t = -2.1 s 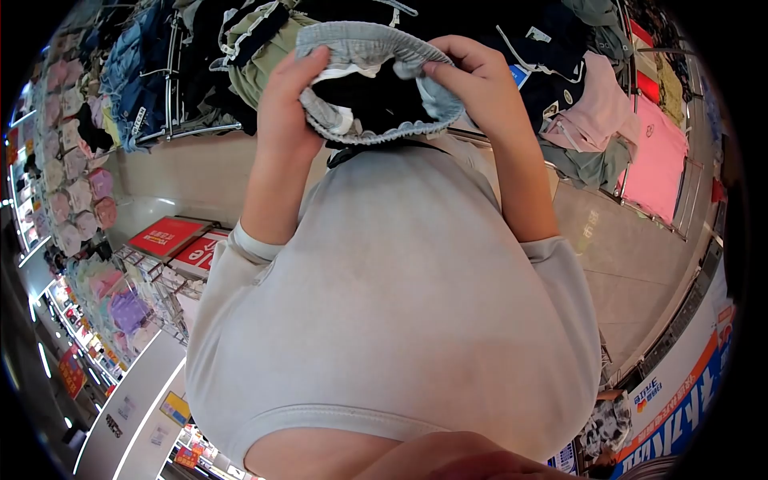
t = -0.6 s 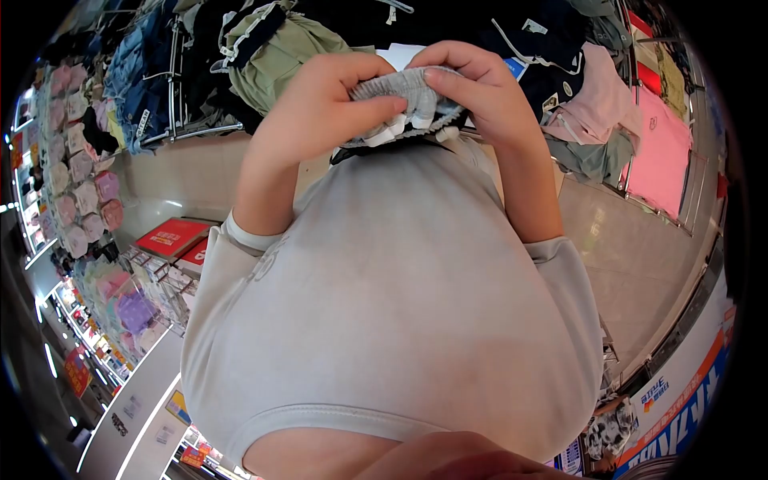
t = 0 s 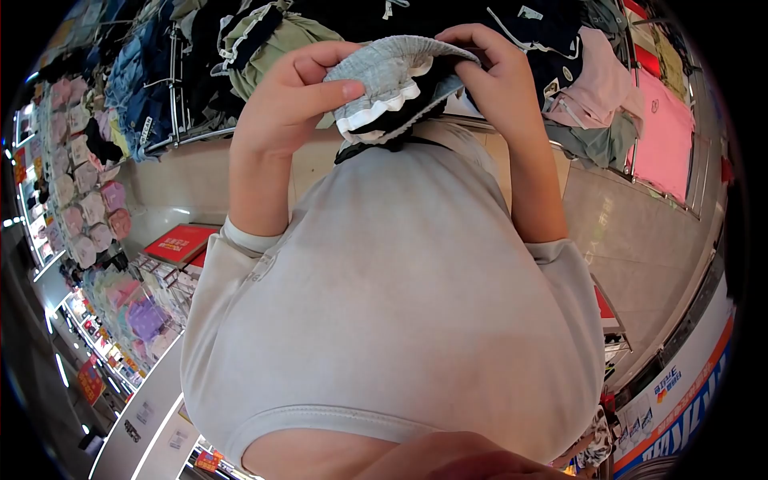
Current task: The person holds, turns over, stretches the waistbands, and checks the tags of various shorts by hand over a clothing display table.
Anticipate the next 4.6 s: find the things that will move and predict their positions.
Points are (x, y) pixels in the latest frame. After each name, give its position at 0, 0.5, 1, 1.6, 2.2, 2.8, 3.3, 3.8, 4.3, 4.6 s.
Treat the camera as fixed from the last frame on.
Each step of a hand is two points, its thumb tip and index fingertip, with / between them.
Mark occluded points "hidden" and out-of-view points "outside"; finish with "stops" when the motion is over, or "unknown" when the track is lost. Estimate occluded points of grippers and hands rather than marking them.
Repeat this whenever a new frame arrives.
black shorts with gray waistband: (396, 98) (383, 112) (379, 123) (356, 107) (353, 105) (307, 98) (241, 95) (227, 98) (223, 89) (222, 93)
left hand: (353, 89)/(379, 61) (310, 84)/(316, 51) (359, 112)/(363, 97) (301, 69)/(318, 65) (296, 103)/(289, 93) (276, 69)/(287, 61) (185, 83)/(195, 69) (175, 90)/(182, 78) (177, 80)/(188, 69) (178, 84)/(190, 75)
right hand: (460, 62)/(444, 41) (459, 73)/(437, 59) (424, 72)/(395, 64) (443, 69)/(425, 52) (398, 67)/(376, 46) (351, 60)/(330, 42) (299, 32)/(296, 26) (280, 38)/(282, 33) (279, 30)/(281, 21) (273, 35)/(276, 27)

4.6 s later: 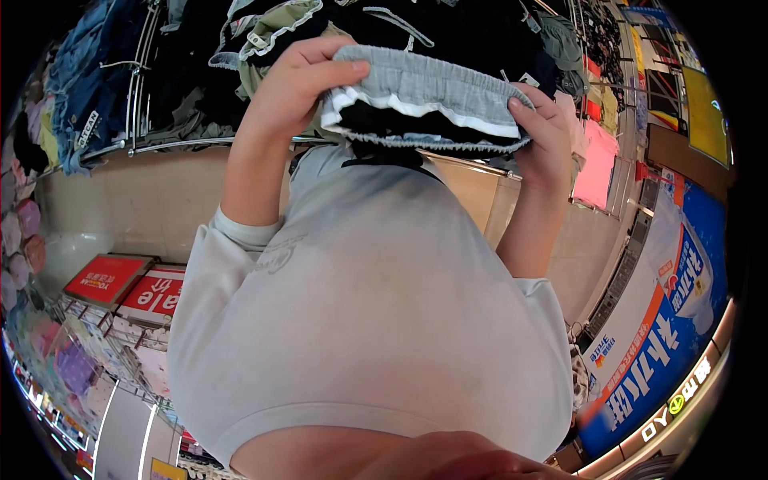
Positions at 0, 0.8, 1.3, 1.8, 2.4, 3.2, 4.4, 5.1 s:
black shorts with gray waistband: (420, 114) (391, 132) (401, 116) (391, 118) (398, 132) (413, 107) (299, 61) (299, 61)
black drawstring shorts with gray waistband: (390, 34) (390, 34) (390, 34) (390, 34) (390, 34) (390, 34) (386, 42) (431, 44)
left hand: (360, 65)/(374, 63) (386, 121)/(394, 107) (397, 103)/(400, 101) (388, 96)/(390, 96) (392, 120)/(394, 117) (410, 111)/(407, 105) (364, 56)/(368, 38) (395, 42)/(407, 14)
right hand: (513, 101)/(500, 86) (413, 127)/(423, 108) (421, 104)/(426, 96) (408, 99)/(414, 86) (420, 123)/(423, 119) (424, 114)/(427, 106) (426, 50)/(427, 48) (480, 41)/(478, 31)

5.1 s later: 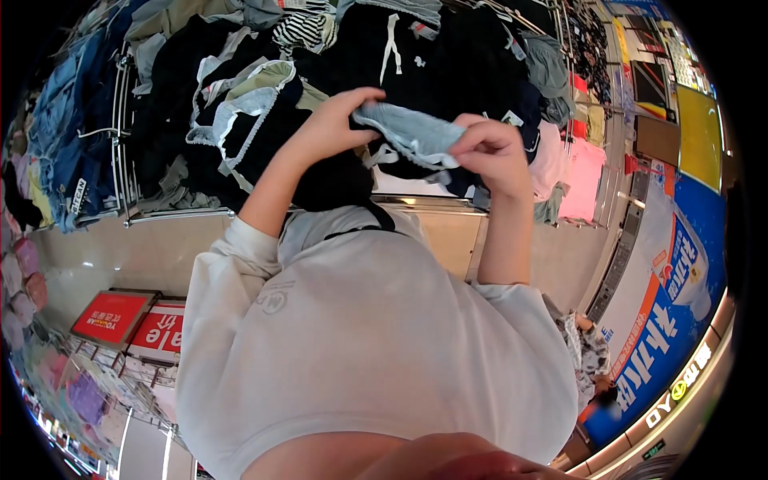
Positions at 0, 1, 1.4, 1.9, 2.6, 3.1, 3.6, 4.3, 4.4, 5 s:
black drawstring shorts with gray waistband: (406, 146) (370, 233) (375, 245) (390, 255) (437, 258) (454, 256) (450, 289) (399, 298) (392, 300) (395, 275)
left hand: (369, 134)/(381, 97) (303, 222)/(345, 225) (308, 246)/(339, 226) (319, 278)/(349, 236) (433, 264)/(452, 241) (422, 246)/(441, 205) (459, 289)/(471, 269) (406, 300)/(411, 286) (399, 299)/(406, 285) (374, 284)/(401, 276)
right hand: (456, 158)/(454, 150) (435, 265)/(452, 189) (472, 249)/(481, 202) (465, 249)/(474, 230) (505, 238)/(514, 224) (501, 262)/(506, 263) (480, 312)/(491, 302) (430, 331)/(431, 332) (430, 332)/(428, 334) (416, 293)/(412, 285)

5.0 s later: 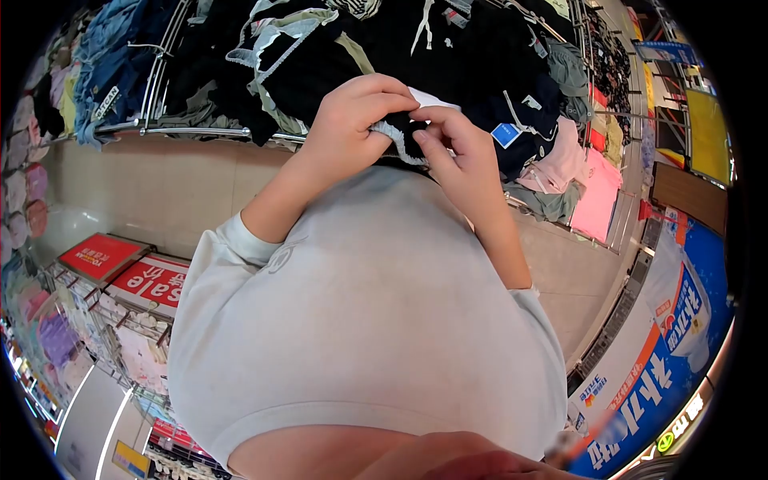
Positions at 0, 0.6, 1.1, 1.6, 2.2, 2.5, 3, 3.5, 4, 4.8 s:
black drawstring shorts with gray waistband: (402, 134) (381, 130) (381, 126) (374, 134) (377, 132) (381, 134) (372, 140) (383, 136) (387, 128) (360, 92)
left hand: (379, 123)/(409, 105) (383, 115)/(408, 99) (384, 116)/(382, 123) (383, 119)/(378, 130) (391, 106)/(397, 110) (396, 106)/(397, 111) (390, 112)/(386, 127) (368, 86)/(388, 102) (355, 69)/(385, 77) (319, 35)/(325, 16)
right hand: (424, 136)/(420, 126) (410, 116)/(403, 121) (396, 103)/(389, 110) (378, 120)/(377, 122) (416, 98)/(408, 98) (410, 105)/(404, 108) (393, 129)/(395, 130) (420, 106)/(412, 108) (409, 129)/(408, 91) (395, 114)/(387, 92)

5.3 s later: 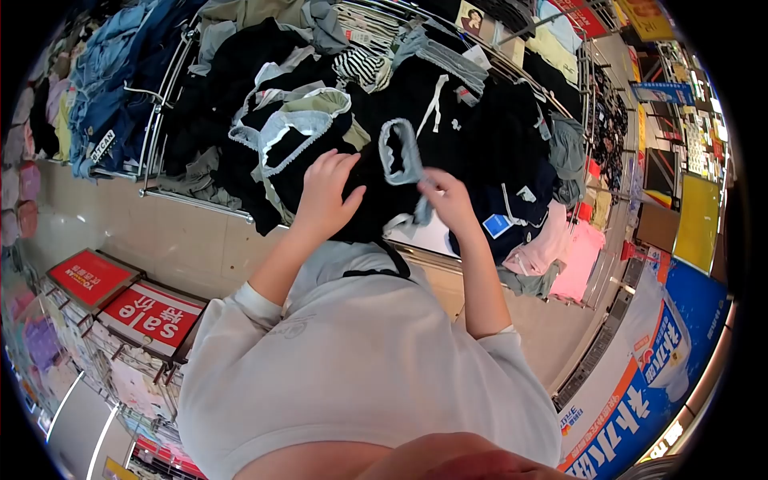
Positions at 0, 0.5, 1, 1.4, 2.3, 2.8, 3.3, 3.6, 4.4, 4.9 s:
black drawstring shorts with gray waistband: (386, 186) (405, 183) stops
black drawstring shorts with gray waistband: (430, 108) (430, 108) (425, 123) (402, 162) (407, 266) (455, 217) (432, 230) (433, 229) (430, 227) (445, 217)
left hand: (361, 190)/(358, 155) (350, 172)/(354, 130) (357, 175)/(365, 148) (361, 172)/(369, 147) (445, 285)/(459, 277) (483, 278)/(487, 275) (475, 257)/(481, 249) (480, 246)/(486, 250) (475, 274)/(476, 266) (457, 268)/(460, 262)
right hand: (423, 182)/(417, 175) (432, 89)/(436, 82) (437, 83)/(445, 71) (437, 135)/(438, 126) (451, 326)/(450, 305) (517, 287)/(516, 267) (477, 305)/(478, 279) (487, 282)/(491, 253) (483, 278)/(480, 258) (500, 262)/(495, 250)

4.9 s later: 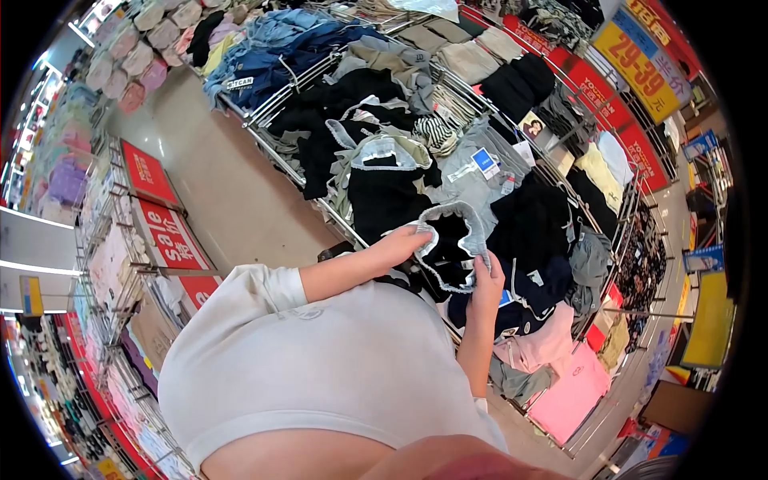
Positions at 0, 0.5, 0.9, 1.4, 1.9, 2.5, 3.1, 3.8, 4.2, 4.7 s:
black drawstring shorts with gray waistband: (449, 250) (472, 266) (456, 253) (463, 262) (465, 269) (462, 270) (456, 274) (464, 273) (458, 277) (457, 280)
left hand: (432, 234)/(438, 241) (452, 254)/(449, 266) (433, 211)/(432, 196) (439, 221)/(444, 230) (442, 220)/(452, 237) (442, 244)/(447, 241) (441, 245)/(442, 235) (454, 268)/(459, 265) (452, 274)/(457, 271) (453, 279)/(457, 277)
right hand: (475, 257)/(474, 247) (503, 267)/(502, 258) (502, 271)/(504, 260) (508, 279)/(505, 269) (515, 279)/(505, 273) (486, 293)/(495, 286) (482, 299)/(489, 292) (470, 283)/(478, 276) (464, 280)/(468, 278) (463, 282)/(468, 280)

